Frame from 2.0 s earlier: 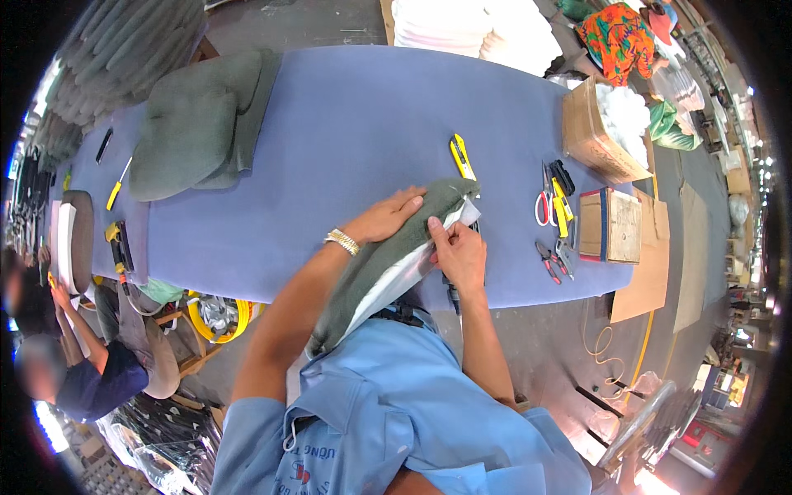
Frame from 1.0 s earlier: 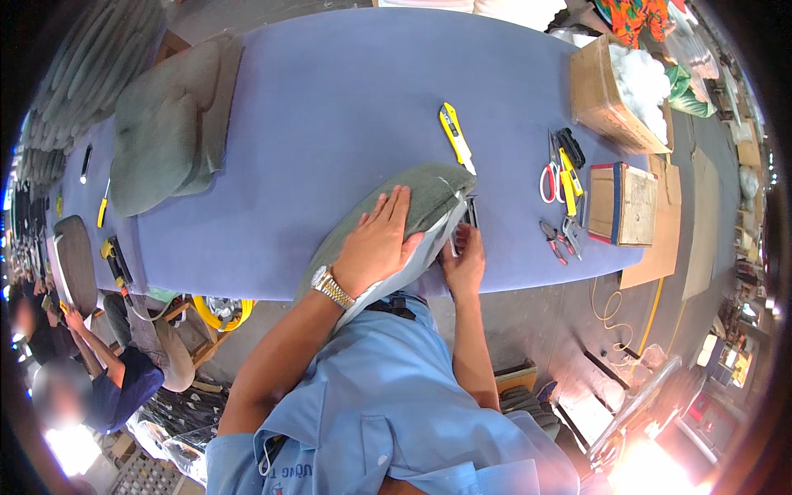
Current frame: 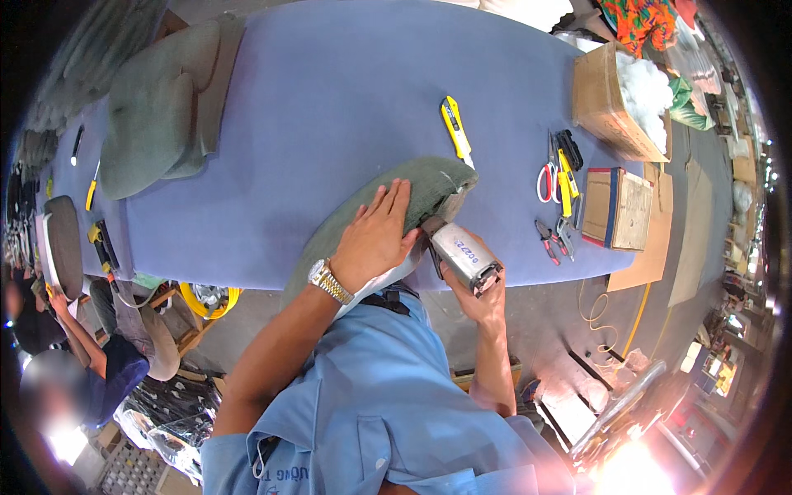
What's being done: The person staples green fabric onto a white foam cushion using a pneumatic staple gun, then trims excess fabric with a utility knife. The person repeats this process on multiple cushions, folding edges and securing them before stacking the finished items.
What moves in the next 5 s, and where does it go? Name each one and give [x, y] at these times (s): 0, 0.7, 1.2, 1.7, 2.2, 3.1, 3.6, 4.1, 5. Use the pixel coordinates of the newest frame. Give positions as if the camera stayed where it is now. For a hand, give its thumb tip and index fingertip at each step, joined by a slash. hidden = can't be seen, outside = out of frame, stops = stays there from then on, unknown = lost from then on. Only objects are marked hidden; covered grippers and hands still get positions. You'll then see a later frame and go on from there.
green fabric-covered foam cushion: [381, 230] [375, 234] [379, 236] [380, 233] [375, 230] [367, 224] [308, 147] [310, 164] [310, 164]
silver pneumatic staple gun: [462, 255] [462, 260] [461, 262] [451, 258] [447, 269] [447, 294] [434, 346] [414, 404] [526, 450]
left hand: [412, 234]/[402, 182] [407, 240]/[403, 182] [410, 240]/[407, 184] [406, 255]/[396, 188] unknown
right hand: [441, 270]/[455, 232] [438, 272]/[451, 238] [437, 274]/[444, 237] [428, 270]/[439, 238] [424, 280]/[435, 242] [429, 303]/[454, 270] [416, 341]/[451, 324] [390, 394]/[431, 383] [522, 461]/[541, 439]

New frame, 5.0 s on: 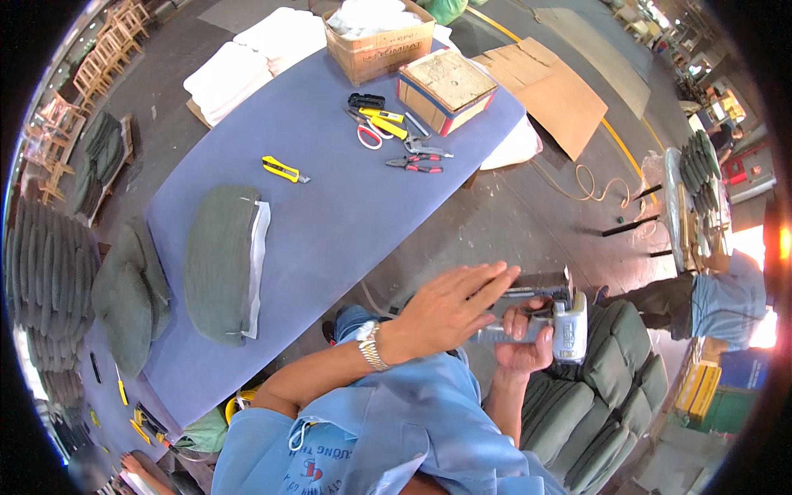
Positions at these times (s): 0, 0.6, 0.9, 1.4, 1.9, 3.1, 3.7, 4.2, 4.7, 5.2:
silver pneumatic staple gun: [544, 321] [588, 241] [594, 202] [579, 154] [572, 131] [606, 268] [497, 356] [437, 323] [320, 217] [313, 229]
strip of metal staples: [417, 124] [417, 124] [417, 124] [405, 123] [525, 85] hidden hidden hidden hidden hidden
left hand: [492, 325]/[512, 271] [499, 223]/[496, 223] [413, 140]/[405, 139] [394, 129]/[384, 118] [494, 90]/[494, 76] [558, 333]/[557, 293] [476, 378]/[456, 361] [423, 330]/[377, 302] [305, 349]/[282, 347] [241, 337]/[247, 345]
right hand: [548, 334]/[547, 295] [611, 275]/[597, 246] [622, 224]/[607, 203] [614, 165]/[595, 149] [573, 147]/[556, 127] [617, 262]/[601, 256] [517, 315]/[480, 329] [465, 314]/[428, 306] [326, 233]/[306, 207] [264, 233]/[273, 238]

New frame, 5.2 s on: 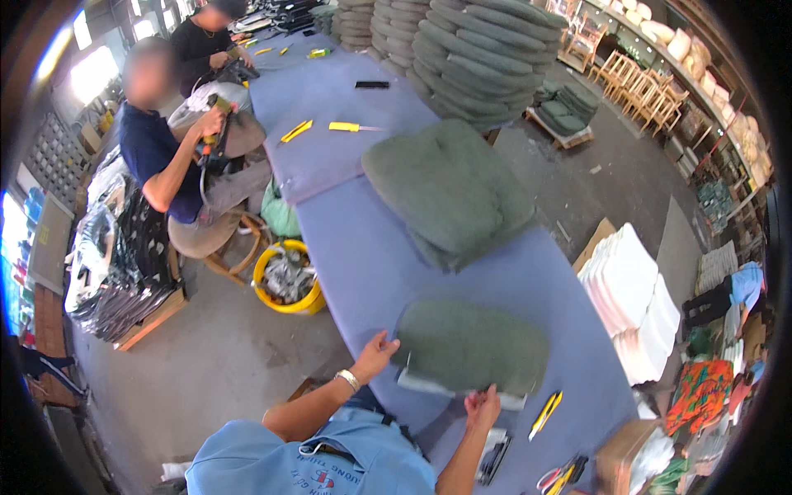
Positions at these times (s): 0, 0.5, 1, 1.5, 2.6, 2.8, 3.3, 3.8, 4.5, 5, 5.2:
green fabric-covered foam cushion: [470, 349] [474, 355] [481, 361] [452, 408] [492, 412] [503, 410] [495, 413] [487, 411] [493, 395] stops
left hand: [398, 342]/[384, 332] [424, 337]/[411, 326] [436, 347]/[410, 319] [345, 378]/[343, 372] [480, 412]/[500, 387] [470, 418]/[494, 390] [478, 410]/[503, 383] [474, 412]/[498, 382] [468, 416]/[499, 388] [461, 415]/[498, 388] [462, 414]/[500, 388]
right hand: [495, 385]/[487, 389] [509, 402]/[495, 403] [527, 393]/[518, 387] [489, 418]/[466, 429] [477, 413]/[465, 407] [475, 419]/[456, 423] [467, 446]/[495, 444] [475, 459]/[509, 442] [470, 447]/[497, 430] [464, 448]/[490, 433] [463, 446]/[491, 431]

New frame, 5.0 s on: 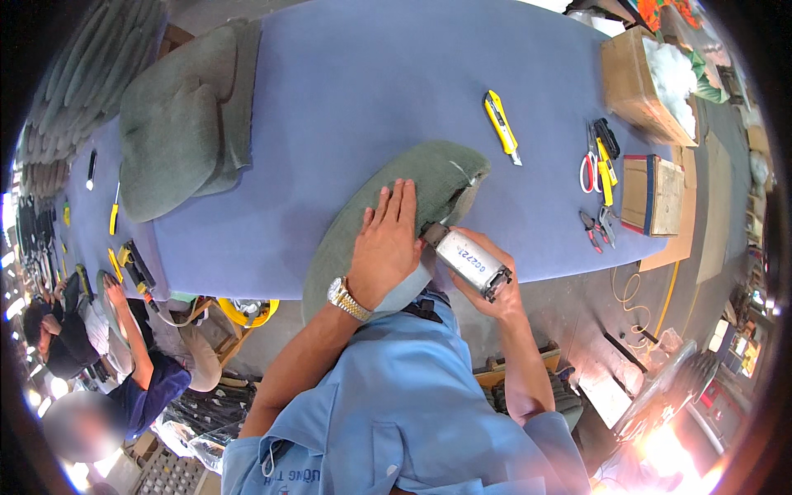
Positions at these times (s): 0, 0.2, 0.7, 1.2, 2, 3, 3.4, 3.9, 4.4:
silver pneumatic staple gun: [468, 260] [468, 257] [463, 264] [465, 268] [456, 261] [452, 278] [449, 277] [448, 280] [445, 273]
left hand: [413, 242]/[406, 181] [414, 239]/[408, 178] [405, 239]/[402, 179] [410, 245]/[404, 179] [409, 248]/[389, 193] [395, 255]/[387, 194] [396, 254]/[386, 193] [405, 257]/[403, 188] [389, 253]/[378, 206]
right hand: [451, 272]/[455, 231] [449, 271]/[454, 227] [446, 278]/[449, 237] [450, 279]/[448, 234] [438, 271]/[445, 233] [438, 286]/[438, 247] [436, 285]/[436, 246] [430, 290]/[429, 251] [430, 282]/[432, 245]

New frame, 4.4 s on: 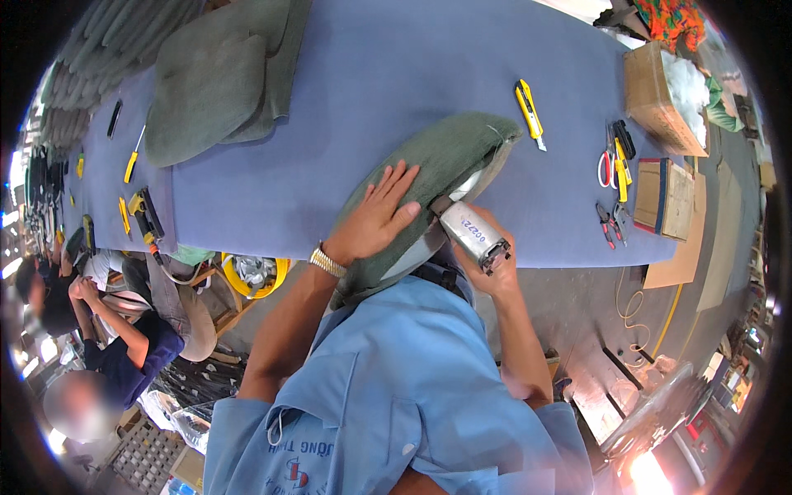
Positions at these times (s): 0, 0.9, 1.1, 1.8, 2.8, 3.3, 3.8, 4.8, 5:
silver pneumatic staple gun: [471, 233] [469, 246] [466, 255] [460, 258] [464, 218] [459, 234] [461, 238] [457, 259] [455, 260]
left hand: [417, 211]/[409, 167] [417, 230]/[405, 171] [411, 233]/[404, 172] [405, 233]/[405, 170] [394, 196]/[398, 168] [412, 228]/[386, 174] [413, 233]/[392, 176] [405, 241]/[388, 177] [407, 241]/[389, 177]
right hand: [455, 244]/[460, 206] [450, 254]/[454, 215] [449, 260]/[451, 222] [446, 267]/[446, 228] [450, 239]/[451, 201] [445, 251]/[444, 207] [448, 257]/[442, 211] [441, 274]/[438, 230] [442, 275]/[436, 232]

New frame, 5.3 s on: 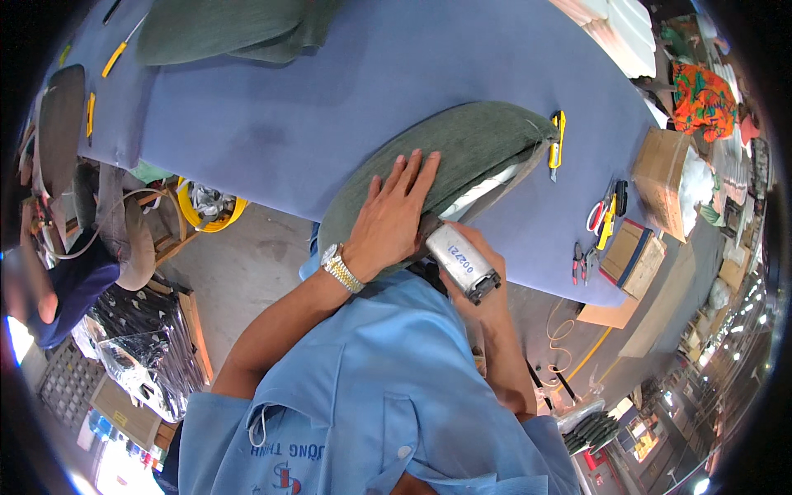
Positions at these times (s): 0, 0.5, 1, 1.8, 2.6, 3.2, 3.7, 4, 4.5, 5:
green fabric-covered foam cushion: [436, 176] [434, 179] [435, 178] [432, 180] [433, 180] [409, 170] [415, 159] stops
silver pneumatic staple gun: [462, 260] [457, 250] [452, 263] [446, 268] [437, 265] [445, 230] [431, 244] [436, 249] [437, 253] [437, 258]
left hand: [419, 235]/[428, 154] [406, 239]/[400, 165] [395, 240]/[397, 172] [392, 241]/[400, 173] [390, 232]/[394, 164] [377, 227]/[370, 159] [379, 225]/[364, 159] [381, 230]/[365, 163] [390, 234]/[371, 167] [385, 240]/[374, 168]
right hand: [442, 269]/[449, 225] [440, 263]/[450, 219] [431, 274]/[442, 228] [425, 276]/[433, 233] [418, 277]/[425, 235] [425, 247]/[422, 206] [416, 251]/[414, 211] [421, 262]/[416, 215] [423, 261]/[420, 220] [422, 270]/[414, 227]

